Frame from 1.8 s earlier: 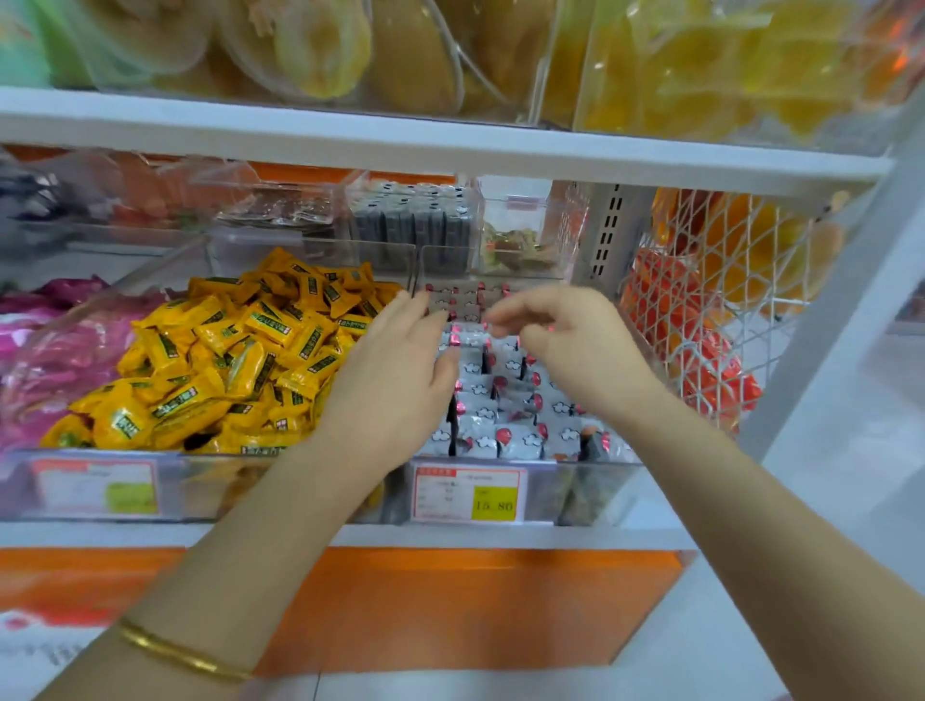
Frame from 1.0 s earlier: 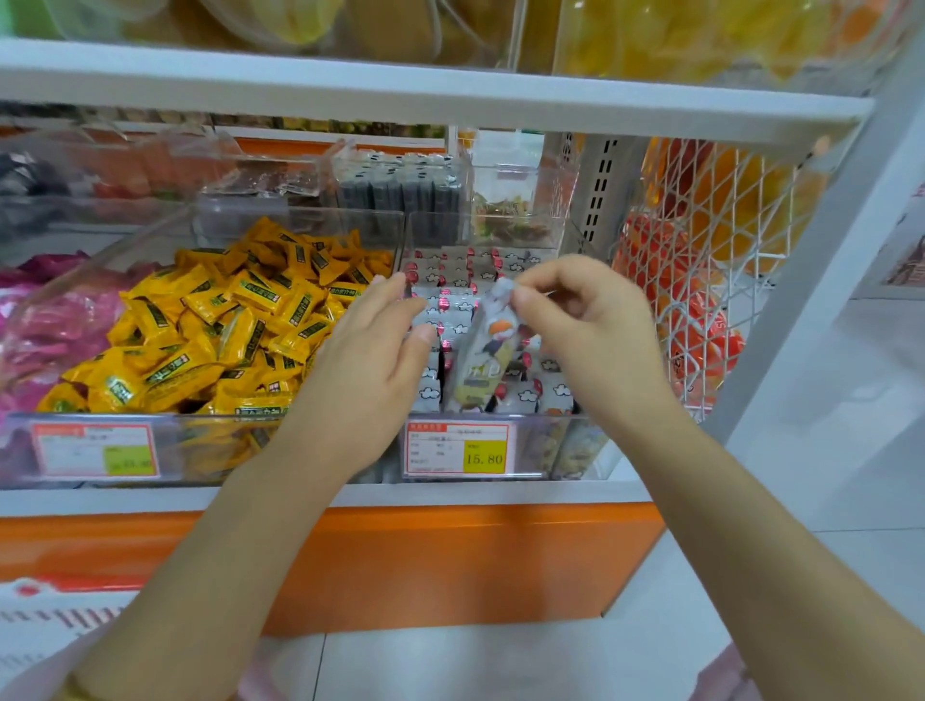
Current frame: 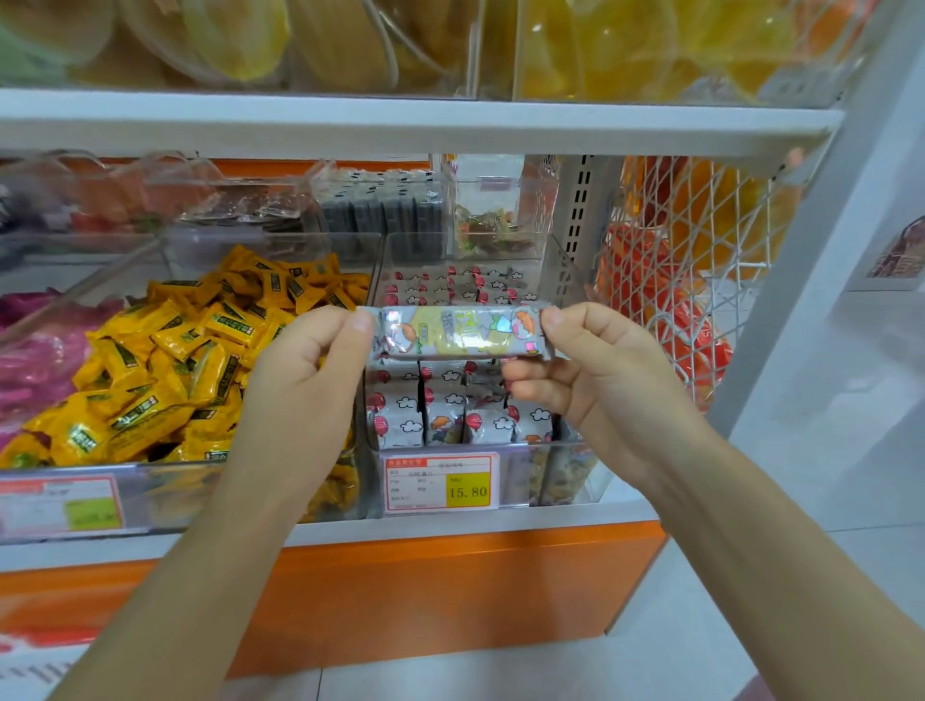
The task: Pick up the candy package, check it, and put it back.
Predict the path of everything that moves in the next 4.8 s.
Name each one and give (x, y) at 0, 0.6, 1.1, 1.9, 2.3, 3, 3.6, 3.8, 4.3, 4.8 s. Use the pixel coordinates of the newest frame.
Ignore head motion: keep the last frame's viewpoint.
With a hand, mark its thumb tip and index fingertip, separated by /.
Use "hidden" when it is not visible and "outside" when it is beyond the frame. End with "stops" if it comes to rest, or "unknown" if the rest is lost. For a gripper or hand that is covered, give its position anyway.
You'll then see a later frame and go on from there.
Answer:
grey cartoon candy package: (457, 331) (457, 325) (458, 330) (457, 336) (450, 356) (464, 360) (477, 340) (495, 365) (453, 400) (438, 422)
left hand: (363, 303)/(387, 347) (372, 332)/(388, 341) (365, 343)/(383, 321) (404, 349)/(410, 288) (398, 334)/(399, 334) (393, 328)/(399, 361) (389, 334)/(393, 387) (407, 397)/(420, 373) (401, 391)/(422, 357) (390, 380)/(413, 342)
right hand: (541, 311)/(547, 338) (545, 316)/(544, 324) (537, 317)/(534, 319) (514, 340)/(512, 303) (494, 352)/(491, 333) (508, 327)/(507, 363) (534, 309)/(524, 294) (527, 314)/(525, 310) (426, 393)/(449, 360) (475, 352)/(435, 376)

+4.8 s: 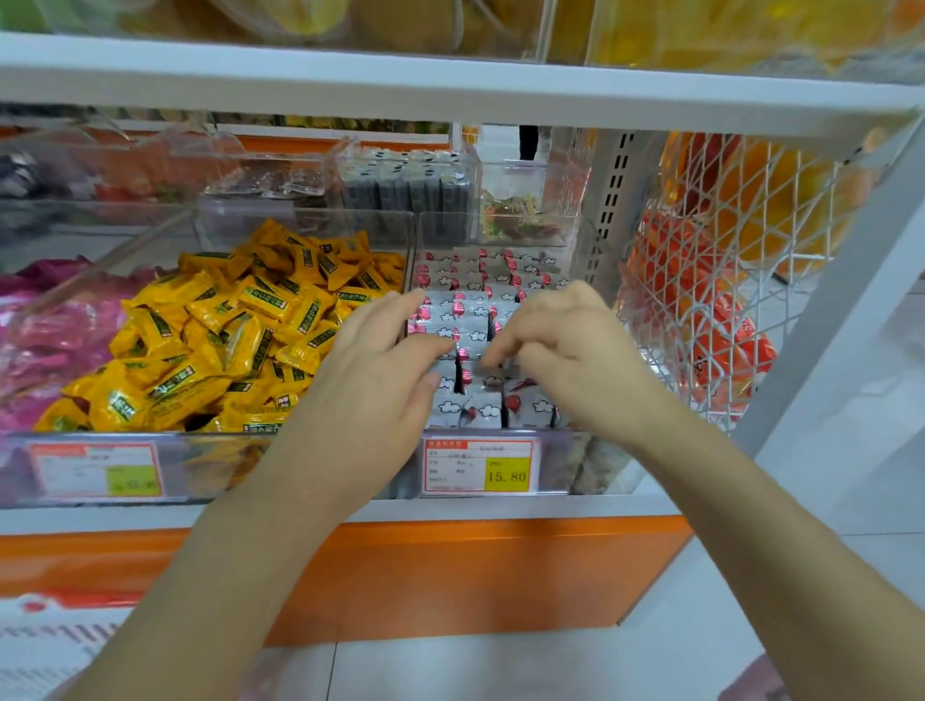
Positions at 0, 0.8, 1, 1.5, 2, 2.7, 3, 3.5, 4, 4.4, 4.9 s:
grey cartoon candy package: (483, 379) (531, 288) (502, 285) (445, 294) (469, 292) (466, 286) (470, 292) (479, 284) (480, 290) (473, 309) (482, 317)
left hand: (431, 359)/(454, 322) (444, 330)/(438, 276) (426, 308)/(447, 304) (350, 285)/(371, 302) (388, 316)/(387, 305) (379, 297)/(366, 295) (384, 279)/(394, 283) (392, 322)/(411, 274) (391, 313)/(400, 265) (412, 299)/(441, 258) (434, 313)/(448, 271)
right hand: (518, 335)/(476, 358) (597, 240)/(593, 260) (579, 262)/(568, 275) (513, 332)/(506, 296) (542, 314)/(538, 286) (543, 303)/(550, 280) (549, 303)/(545, 285) (543, 299)/(568, 216) (551, 303)/(550, 256) (509, 309)/(509, 264) (507, 299)/(505, 285)

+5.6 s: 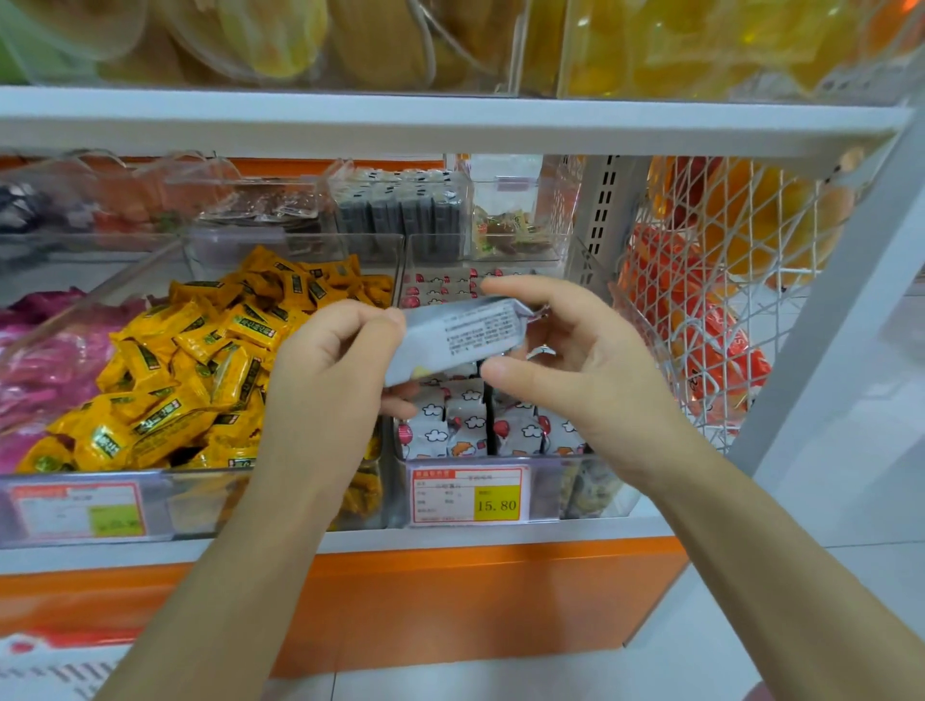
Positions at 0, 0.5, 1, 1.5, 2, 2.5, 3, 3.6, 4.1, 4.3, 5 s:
grey cartoon candy package: (457, 335) (560, 317) (527, 346) (493, 371) (465, 407) stops
grey cartoon candy package: hidden hidden hidden hidden (463, 382) (477, 339) (487, 334) (469, 318) (464, 323) (476, 327) (476, 369)
left hand: (392, 306)/(426, 336) (482, 409)/(478, 393) (464, 428)/(469, 425) (469, 439)/(460, 426) (436, 412)/(436, 410) (418, 365)/(425, 338) (412, 328)/(436, 328) (391, 342)/(405, 298) (396, 342)/(413, 289) (417, 338)/(423, 285) (442, 359)/(442, 351)
right hand: (482, 361)/(478, 292) (574, 288)/(588, 281) (537, 302)/(548, 297) (466, 375)/(493, 324) (499, 343)/(458, 348) (486, 284)/(490, 300) (563, 288)/(542, 315) (545, 311)/(533, 308) (545, 290)/(535, 314) (538, 308)/(542, 301) (515, 317)/(521, 338)

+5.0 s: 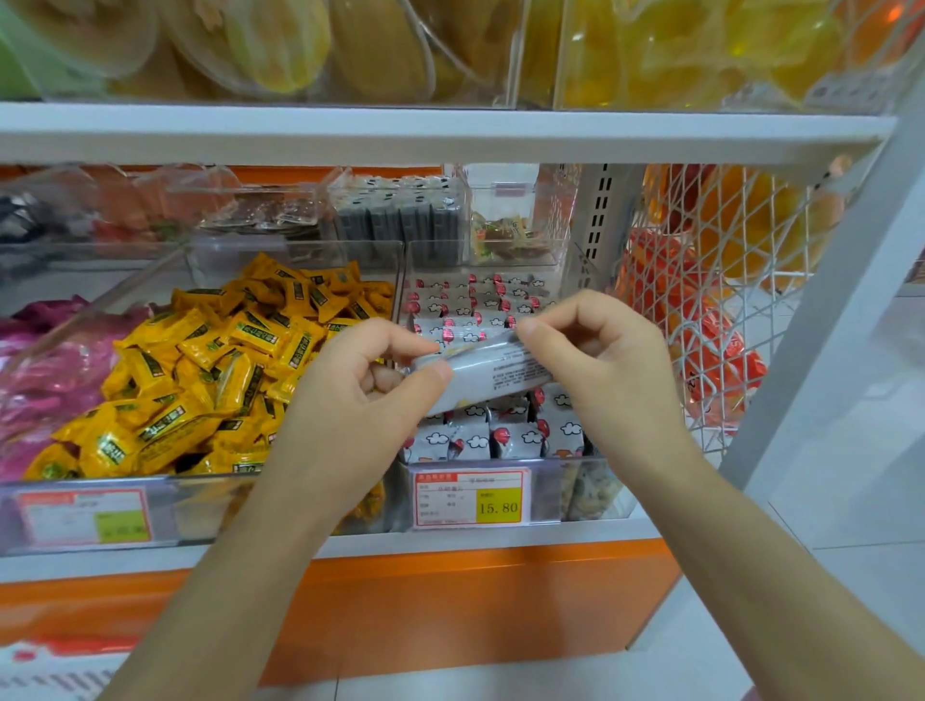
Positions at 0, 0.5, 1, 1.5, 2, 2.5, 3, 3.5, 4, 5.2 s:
grey cartoon candy package: (477, 373) (457, 362) (525, 321) (471, 351) (465, 384) stops
grey cartoon candy package: hidden hidden hidden hidden (456, 355) (461, 339) (483, 316) (448, 317) (459, 315) (464, 356)
left hand: (443, 363)/(443, 355) (404, 331)/(397, 378) (465, 359)/(448, 317) (470, 385)/(445, 337) (466, 388)/(441, 313) (443, 364)/(428, 294) (418, 321)/(432, 320) (340, 291)/(377, 354) (384, 339)/(420, 330) (439, 344)/(426, 328)
right hand: (515, 322)/(521, 342) (496, 344)/(485, 313) (551, 297)/(553, 284) (455, 353)/(474, 326) (486, 322)/(458, 333) (455, 313)/(465, 323) (554, 289)/(549, 306) (527, 340)/(512, 315) (540, 322)/(539, 311) (515, 324)/(524, 345)

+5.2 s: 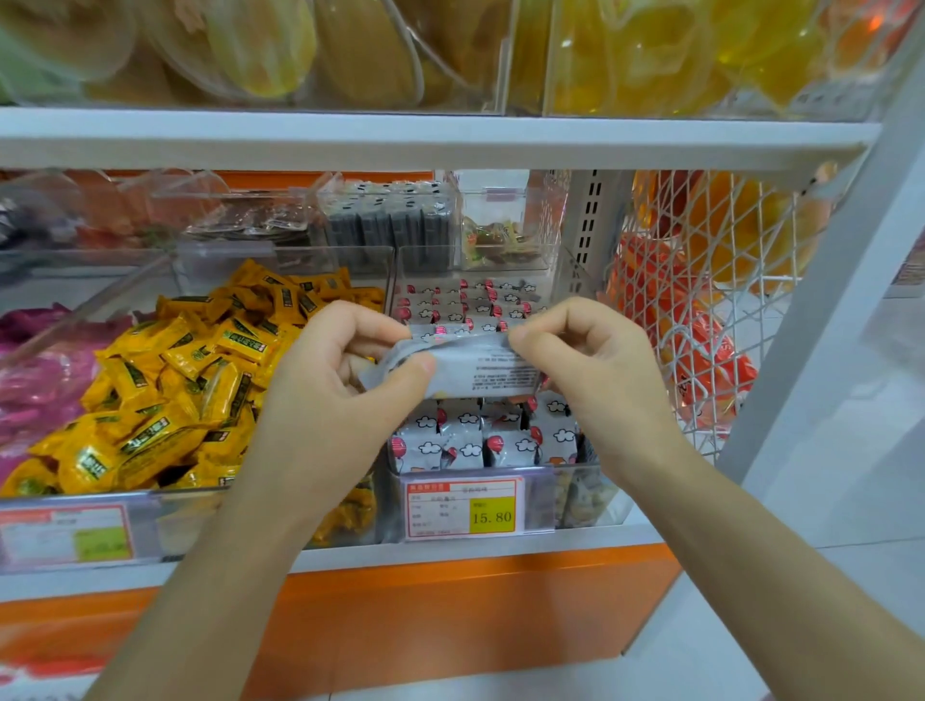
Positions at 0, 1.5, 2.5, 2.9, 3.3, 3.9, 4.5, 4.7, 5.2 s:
grey cartoon candy package: (455, 364) (508, 312) (452, 369) stops
grey cartoon candy package: hidden hidden (450, 344) (482, 284) (478, 328) (480, 313) (481, 316) (480, 323) (478, 330)
left hand: (429, 352)/(416, 336) (455, 364)/(426, 310) (448, 376)/(420, 301) (425, 340)/(403, 286) (394, 320)/(420, 328) (410, 327)/(416, 297) (399, 339)/(410, 316) (411, 332)/(414, 317) (433, 342)/(413, 324)
right hand: (506, 331)/(516, 352) (536, 289)/(530, 277) (443, 338)/(444, 335) (525, 238)/(527, 243) (533, 324)/(533, 315) (551, 321)/(549, 301) (557, 323)/(567, 306) (554, 325)/(558, 310) (547, 314)/(520, 290)

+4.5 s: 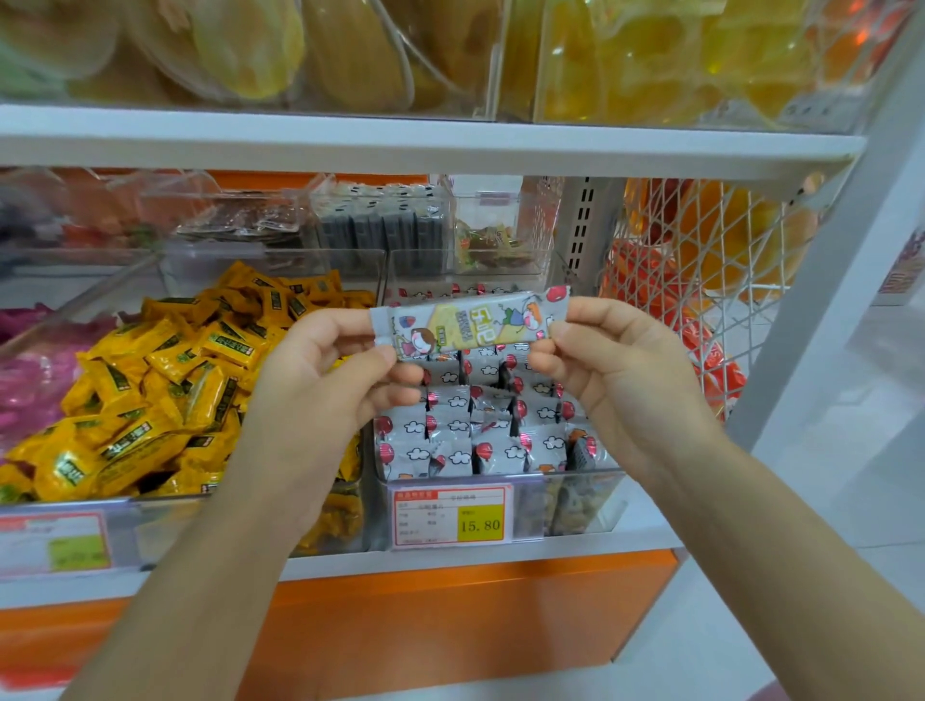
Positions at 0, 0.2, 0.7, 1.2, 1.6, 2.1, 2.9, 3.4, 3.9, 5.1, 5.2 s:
grey cartoon candy package: (471, 322) (471, 329) (468, 336) (477, 365) (469, 373) (474, 327) (454, 320) (436, 349) (436, 349) hidden hidden
grey cartoon candy package: hidden hidden hidden hidden hidden hidden hidden hidden (446, 305) (467, 318) (467, 319)
left hand: (389, 344)/(399, 322) (401, 337)/(404, 323) (423, 348)/(402, 330) (439, 368)/(450, 322) (427, 340)/(429, 375) (402, 300)/(430, 313) (436, 374)/(413, 304) (436, 378)/(411, 300) (436, 375)/(412, 300) (382, 308)/(398, 302) (378, 307)/(397, 308)
right hand: (547, 329)/(558, 313) (545, 332)/(549, 316) (538, 320)/(511, 296) (518, 325)/(520, 351) (506, 326)/(507, 346) (498, 332)/(509, 279) (431, 326)/(462, 306) (468, 304)/(443, 304) (437, 279)/(448, 290) (528, 338)/(538, 312) (527, 341)/(532, 312)

